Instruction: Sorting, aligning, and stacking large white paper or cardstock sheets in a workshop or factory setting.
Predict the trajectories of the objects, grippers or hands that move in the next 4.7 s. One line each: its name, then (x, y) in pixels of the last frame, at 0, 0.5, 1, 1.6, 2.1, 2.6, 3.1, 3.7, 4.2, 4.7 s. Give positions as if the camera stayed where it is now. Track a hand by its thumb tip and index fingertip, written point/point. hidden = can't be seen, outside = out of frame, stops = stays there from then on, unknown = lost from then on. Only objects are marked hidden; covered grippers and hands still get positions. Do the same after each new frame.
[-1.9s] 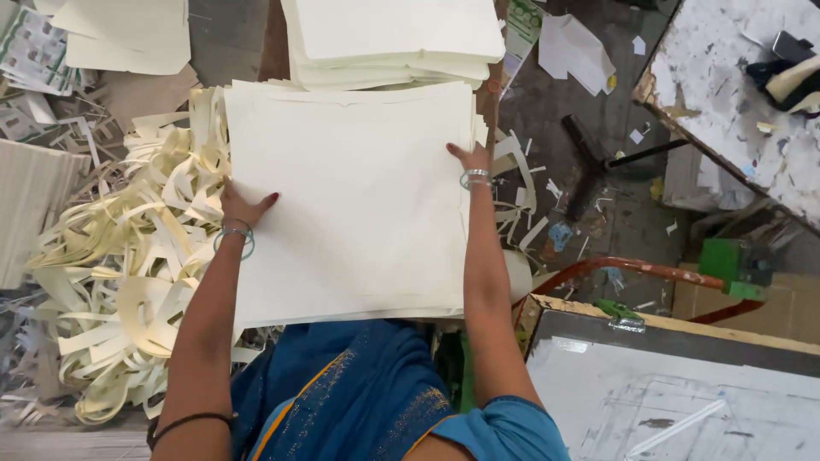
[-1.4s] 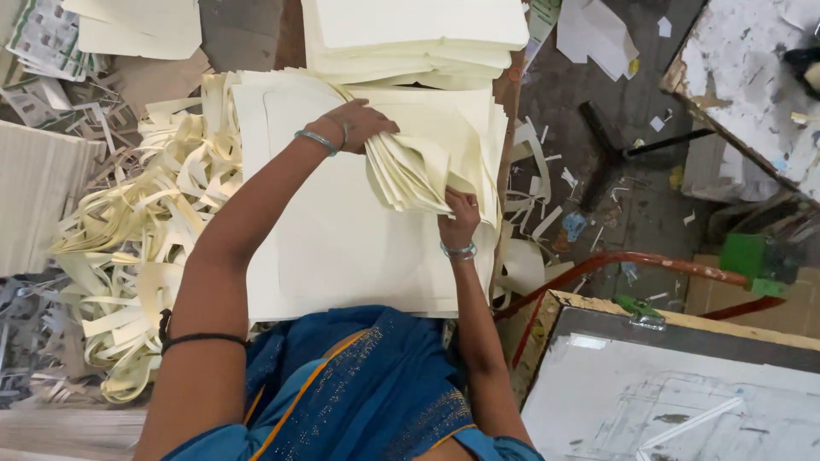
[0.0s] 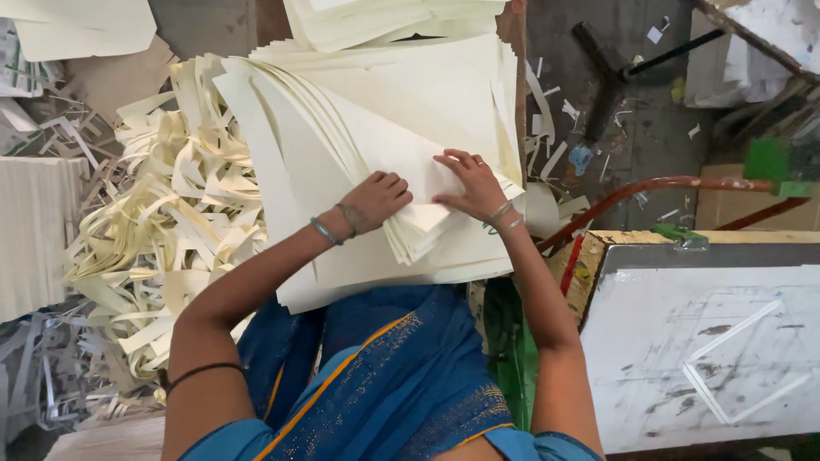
stack of cream die-cut paper sheets: (391, 160) (391, 157) (396, 158) (396, 163) (396, 164) (396, 161) (396, 162) (379, 166) stops
left hand: (390, 207)/(403, 199) (404, 210)/(413, 172) (411, 163)/(408, 157) (424, 173)/(422, 150) (436, 168)/(423, 160) (404, 196)/(420, 163) (406, 188)/(409, 162) (385, 219)/(392, 215) (380, 230)/(392, 222) (397, 213)/(409, 199)
right hand: (436, 198)/(436, 161) (432, 217)/(440, 179) (433, 184)/(436, 172) (442, 176)/(450, 147) (442, 178)/(440, 165) (443, 198)/(435, 164) (434, 196)/(441, 172) (433, 216)/(431, 194) (410, 225)/(388, 169) (429, 207)/(403, 158)

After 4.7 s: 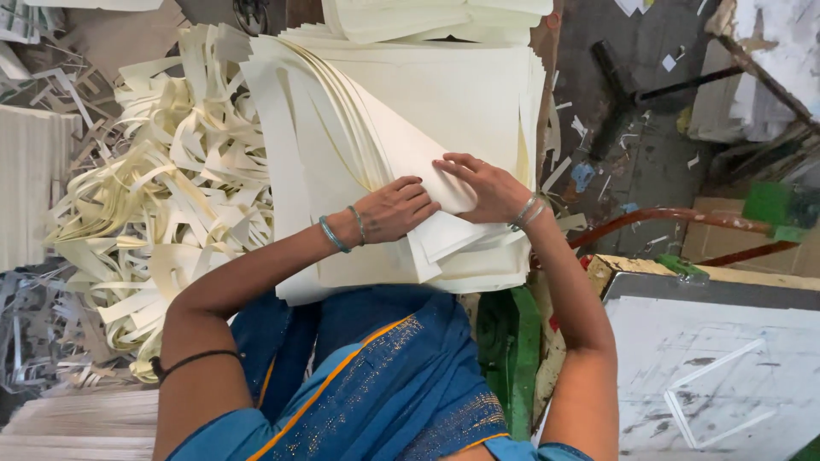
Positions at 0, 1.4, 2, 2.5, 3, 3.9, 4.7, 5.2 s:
stack of cream die-cut paper sheets: (404, 160) (405, 157) (417, 151) (414, 144) (419, 138) (413, 149) (413, 152) (420, 164)
left hand: (420, 213)/(433, 201) (387, 205)/(419, 182) (446, 175)/(441, 156) (459, 153)/(468, 131) (456, 141)/(471, 122) (486, 104)/(487, 92) (486, 125)/(455, 110) (475, 150)/(452, 147)
right hand: (452, 211)/(434, 159) (463, 218)/(482, 173) (446, 197)/(456, 182) (484, 159)/(478, 141) (481, 158)/(481, 134) (452, 265)/(447, 268) (456, 186)/(458, 177) (456, 173)/(465, 162)

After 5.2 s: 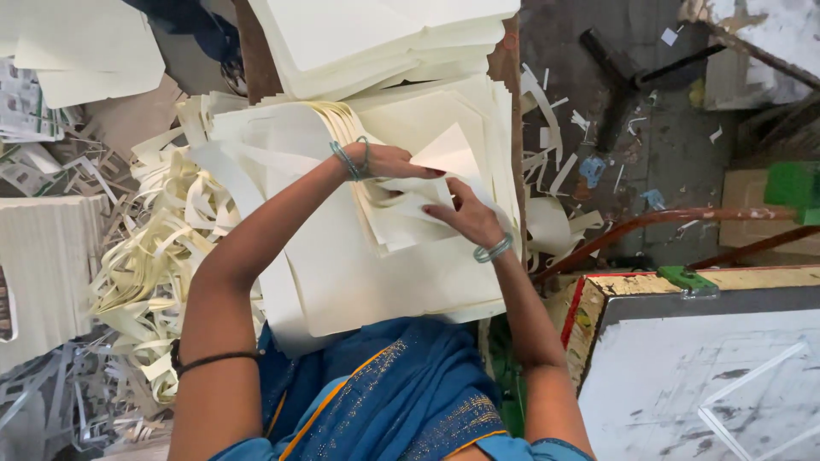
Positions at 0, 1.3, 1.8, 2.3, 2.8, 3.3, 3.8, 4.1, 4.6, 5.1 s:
left hand: (439, 178)/(423, 173) (392, 213)/(413, 199) (399, 251)/(413, 238) (407, 227)/(417, 217) (398, 239)/(408, 227) (405, 241)/(414, 227) (399, 233)/(415, 216) (395, 229)/(406, 216) (395, 238)/(400, 232) (402, 226)/(413, 208)
right hand: (427, 202)/(437, 187) (423, 244)/(426, 205) (430, 249)/(429, 237) (434, 252)/(441, 230) (464, 249)/(447, 223) (428, 228)/(404, 180) (446, 177)/(443, 139) (438, 177)/(436, 158) (455, 168)/(456, 140) (446, 215)/(445, 195)

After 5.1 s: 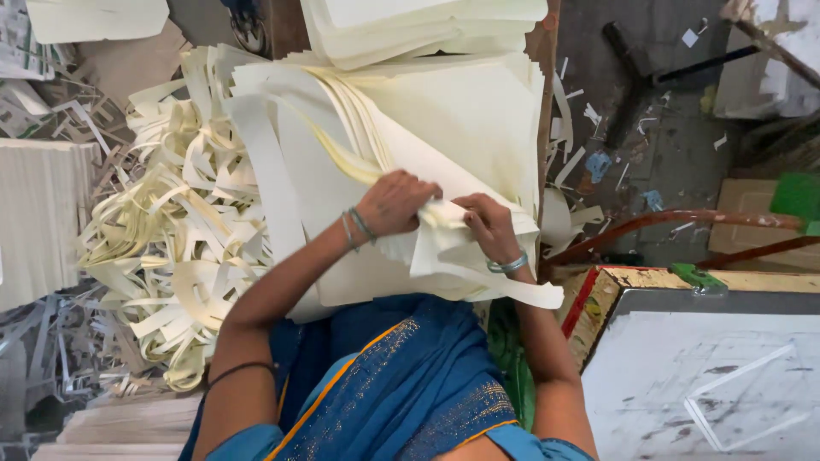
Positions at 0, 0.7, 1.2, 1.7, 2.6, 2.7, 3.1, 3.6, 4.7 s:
stack of cream die-cut paper sheets: (404, 173) (412, 184) (408, 191) (412, 194) (411, 194) (413, 192) (416, 197) (411, 189) (414, 183)
left hand: (421, 212)/(435, 196) (459, 172)/(454, 184) (461, 183)/(452, 191) (464, 185)/(456, 190) (443, 217)/(449, 191) (440, 197)/(442, 184) (463, 175)/(439, 179) (466, 164)/(445, 171) (451, 189)/(450, 167)
right hand: (465, 207)/(467, 187) (437, 282)/(440, 271) (465, 227)/(482, 201) (432, 252)/(423, 225) (457, 204)/(459, 189) (462, 204)/(470, 190) (437, 243)/(447, 224) (407, 250)/(411, 237) (443, 228)/(456, 201)

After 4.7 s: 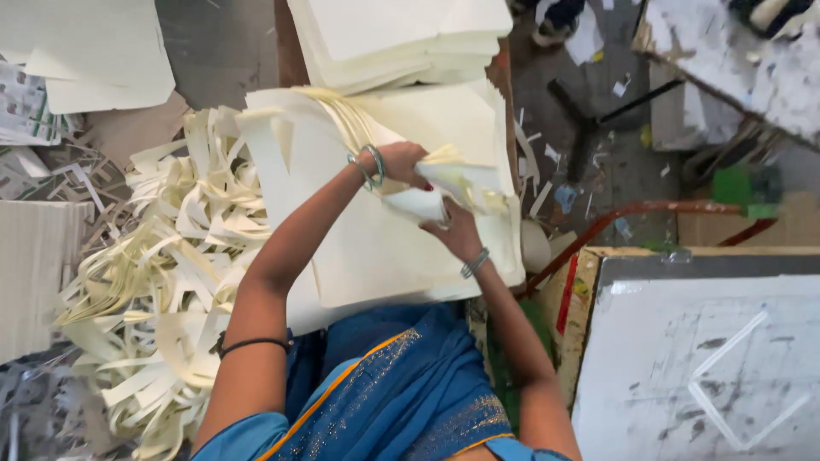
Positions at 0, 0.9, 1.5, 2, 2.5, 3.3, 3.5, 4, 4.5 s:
stack of cream die-cut paper sheets: (395, 190) (387, 192) (390, 187) (391, 206) (382, 205) (389, 196) (387, 205) (384, 225) (379, 218)
left hand: (428, 192)/(425, 176) (414, 198)/(421, 177) (410, 201)/(417, 183) (419, 190)/(422, 176) (411, 196)/(420, 188) (434, 166)/(418, 169) (430, 193)/(417, 194) (373, 319)/(385, 259) (365, 325)/(402, 270)
right hand: (424, 228)/(434, 203) (421, 213)/(429, 192) (434, 203)/(433, 195) (381, 260)/(384, 244) (403, 194)/(410, 184) (400, 233)/(399, 225) (457, 243)/(471, 223) (426, 309)/(425, 252) (407, 273)/(377, 221)

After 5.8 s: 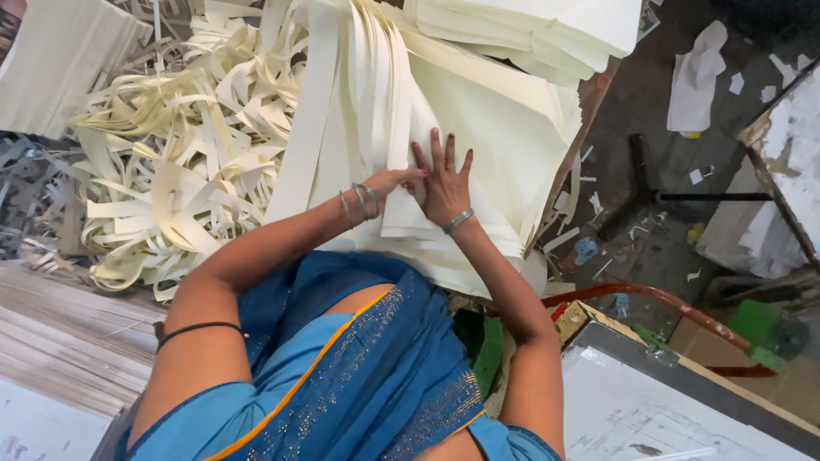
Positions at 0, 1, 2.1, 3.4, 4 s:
stack of cream die-cut paper sheets: (423, 154) (413, 157) (402, 156) (407, 151) (410, 154)
left hand: (423, 173)/(417, 183) (410, 202)/(410, 217) (392, 206)/(385, 190) (375, 191)/(380, 186) (401, 196)/(400, 188)
right hand: (410, 190)/(418, 140) (560, 123)/(570, 101) (407, 217)/(414, 157) (500, 153)/(450, 173) (449, 178)/(444, 186)

